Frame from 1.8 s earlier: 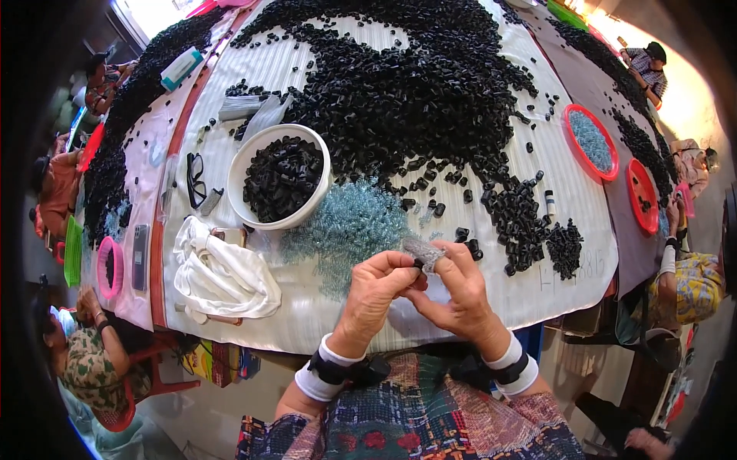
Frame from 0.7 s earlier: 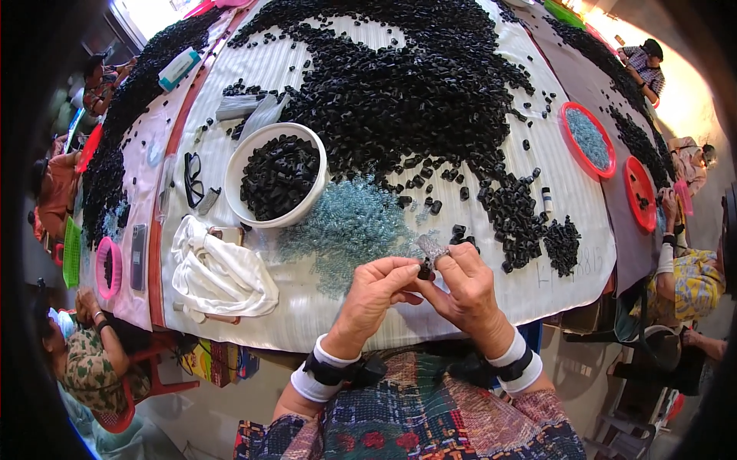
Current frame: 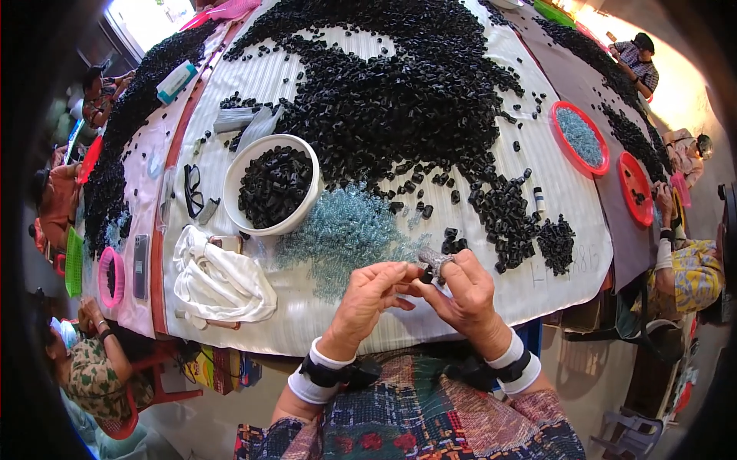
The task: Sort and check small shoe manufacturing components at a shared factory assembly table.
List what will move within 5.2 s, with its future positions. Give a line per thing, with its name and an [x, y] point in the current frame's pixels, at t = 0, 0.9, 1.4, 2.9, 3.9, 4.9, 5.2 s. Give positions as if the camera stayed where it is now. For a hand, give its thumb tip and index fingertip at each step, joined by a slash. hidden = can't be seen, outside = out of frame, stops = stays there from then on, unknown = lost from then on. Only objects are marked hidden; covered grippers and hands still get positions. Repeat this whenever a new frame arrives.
small black plastic cap: [425, 276] [278, 194] hidden hidden hidden hidden hidden
small black plastic cap: hidden hidden hidden [387, 276] [402, 267] [411, 273] [403, 272]
left hand: [401, 267]/[415, 268] [267, 197]/[287, 191] [324, 233]/[338, 223] [378, 277]/[387, 270] [395, 272]/[398, 263] [406, 282]/[408, 267] [396, 279]/[399, 266]
right hand: [423, 282]/[439, 275] [467, 241]/[470, 234] [465, 223]/[465, 210] [417, 212]/[417, 199] [433, 249]/[431, 228] [435, 266]/[432, 248] [452, 217]/[448, 202]

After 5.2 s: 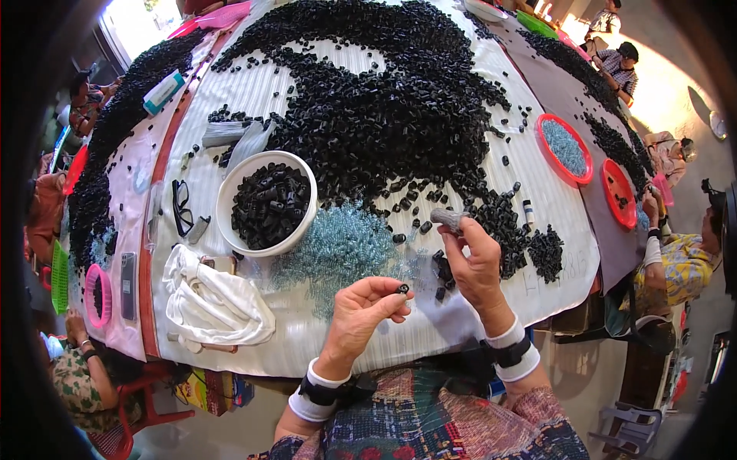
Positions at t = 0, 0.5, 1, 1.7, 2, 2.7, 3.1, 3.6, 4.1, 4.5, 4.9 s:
small black plastic cap: [403, 289] [391, 281] [393, 283] [405, 284] [411, 284] [417, 295] [415, 295] [410, 294] [412, 300] stops
small black plastic insert: hidden hidden hidden [419, 240] [420, 275] [422, 292] [418, 292] [412, 290] hidden hidden hidden
left hand: [397, 296]/[399, 283] [384, 288]/[388, 276] [387, 289]/[390, 278] unknown
right hand: [449, 233]/[446, 219] [424, 210]/[423, 199] [434, 214]/[431, 202] [426, 241]/[419, 221] [426, 278]/[429, 258] [430, 287]/[432, 278] [428, 298]/[431, 293] [419, 308]/[425, 287] [403, 307]/[420, 297] [410, 303]/[425, 290] [410, 306]/[424, 293]

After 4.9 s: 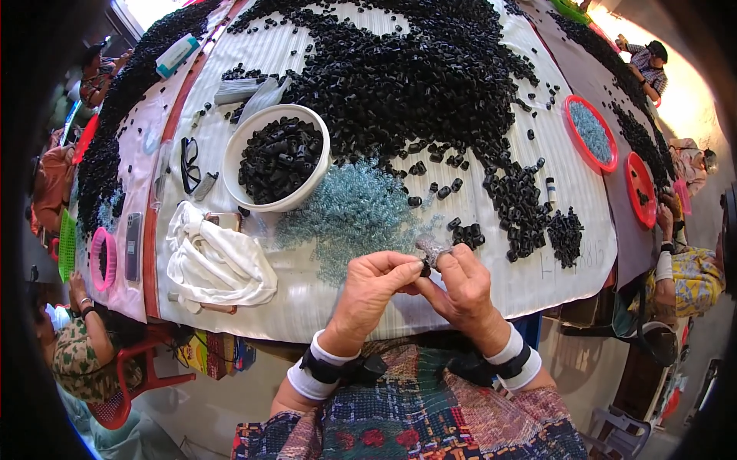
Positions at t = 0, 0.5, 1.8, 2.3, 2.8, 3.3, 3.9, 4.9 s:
right hand: [420, 276]/[436, 263] [423, 277]/[441, 265] [436, 270]/[437, 261] [435, 268]/[435, 254] [438, 265]/[436, 252] [409, 284]/[424, 250] [412, 276]/[426, 261] [414, 279]/[428, 270]

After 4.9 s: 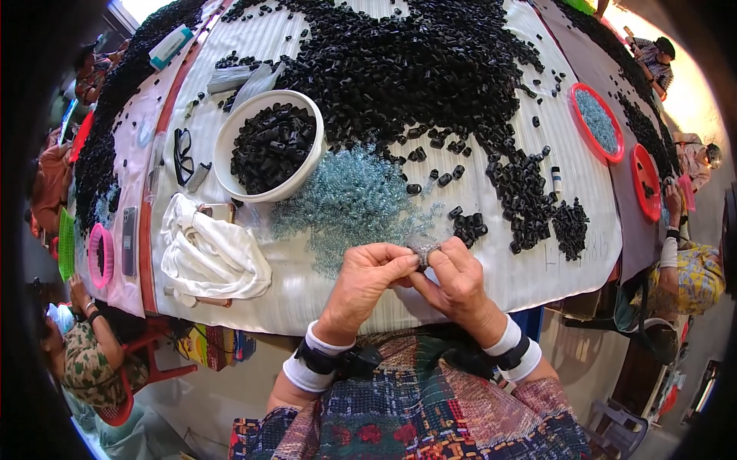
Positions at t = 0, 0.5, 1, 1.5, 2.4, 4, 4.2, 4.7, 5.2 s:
small black plastic cap: [420, 263] [431, 270] [402, 235] [274, 148] hidden hidden hidden hidden hidden
small black plastic cap: hidden hidden hidden hidden [402, 226] [439, 254] [440, 252] [424, 251] [401, 241]
left hand: [410, 257]/[416, 258] [420, 267]/[428, 272] [394, 242]/[406, 242] [257, 157]/[284, 152] [394, 223]/[396, 221] [434, 262]/[435, 246] [432, 261]/[434, 246] [417, 258]/[420, 245] [392, 247]/[397, 235]
right hand: [413, 271]/[428, 261] [423, 278]/[441, 272] [466, 236]/[481, 211] [455, 220]/[467, 202] [469, 233]/[476, 212] [448, 255]/[459, 222] [450, 255]/[458, 228] [474, 216]/[475, 197] [447, 183]/[440, 169]

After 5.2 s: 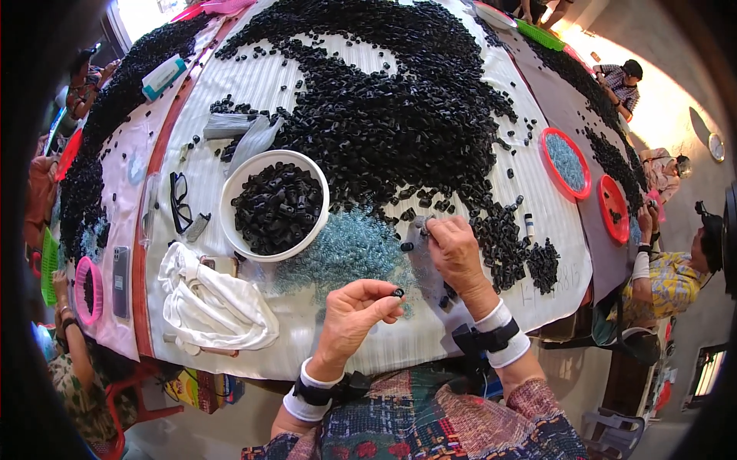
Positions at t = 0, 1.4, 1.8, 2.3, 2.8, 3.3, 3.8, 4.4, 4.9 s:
small black plastic cap: [398, 293] [423, 301] [423, 304] [421, 304] [410, 298] [416, 309] [421, 311] [421, 315] [424, 318]
left hand: [392, 299]/[394, 287] [415, 309]/[416, 295] [417, 313]/[415, 299] [416, 311]/[414, 302] [406, 302]/[409, 300] [409, 305]/[414, 304] [414, 305]/[418, 305] [414, 309]/[417, 311] [416, 311]/[418, 313]
right hand: [433, 237]/[427, 224] [439, 298]/[444, 287] [437, 304]/[446, 294] [434, 309]/[436, 302] [413, 319]/[428, 287] [408, 318]/[427, 303] [415, 316]/[432, 304] [414, 320]/[434, 310] [416, 323]/[436, 314]

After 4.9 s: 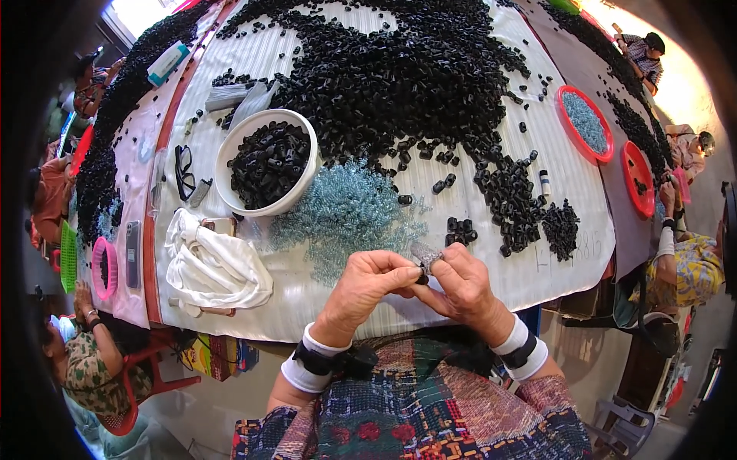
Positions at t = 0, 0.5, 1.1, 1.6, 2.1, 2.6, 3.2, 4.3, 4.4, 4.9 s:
small black plastic cap: [421, 277] [424, 277] [431, 265] [426, 274] [421, 285] [416, 282] [417, 271] [419, 274] [419, 276] [424, 288]
left hand: [412, 269]/[416, 272] [416, 270]/[419, 274] [423, 265]/[428, 263] [419, 269]/[423, 269] [417, 281]/[416, 281] [413, 274]/[417, 274] [409, 264]/[414, 262] [409, 265]/[414, 267] [410, 267]/[414, 267] [419, 283]/[420, 283]
right hand: [414, 283]/[434, 273] [415, 284]/[434, 272] [429, 274]/[442, 268] [432, 268]/[434, 250] [432, 278]/[432, 263] [426, 273]/[428, 263] [407, 284]/[421, 260] [412, 280]/[430, 272] [410, 282]/[429, 271] [417, 293]/[432, 284]

